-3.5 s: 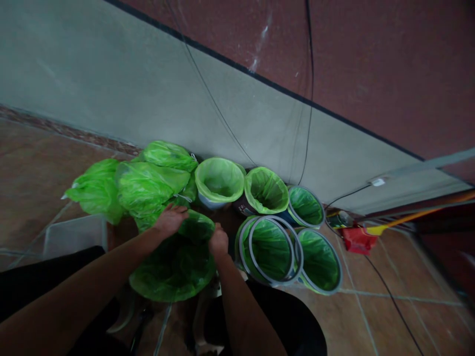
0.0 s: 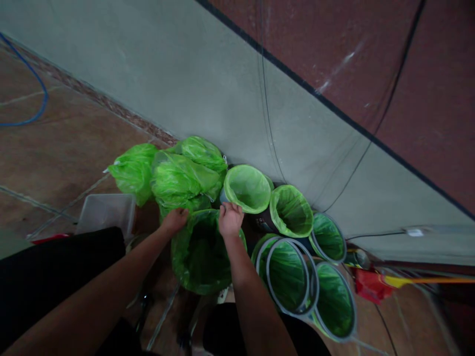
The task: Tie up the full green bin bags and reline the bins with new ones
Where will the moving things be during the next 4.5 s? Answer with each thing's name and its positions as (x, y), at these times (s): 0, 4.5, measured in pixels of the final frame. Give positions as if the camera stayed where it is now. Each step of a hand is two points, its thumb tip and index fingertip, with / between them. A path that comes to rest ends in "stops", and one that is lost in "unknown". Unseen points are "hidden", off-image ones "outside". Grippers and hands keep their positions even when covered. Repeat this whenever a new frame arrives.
grey plastic bin rim ring: (288, 276) (213, 247)
right hand: (222, 208)/(221, 206) (253, 265)/(254, 255)

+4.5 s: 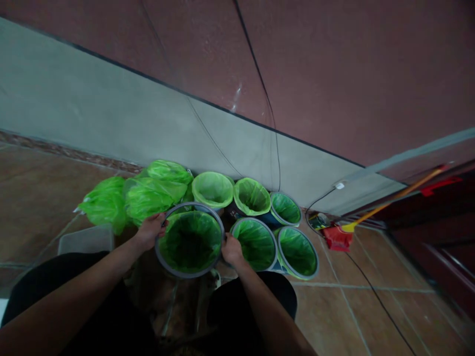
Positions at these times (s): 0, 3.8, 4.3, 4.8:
right hand: (224, 242)/(225, 236) (216, 251)/(221, 250) (215, 255)/(216, 251) (221, 250)/(217, 241)

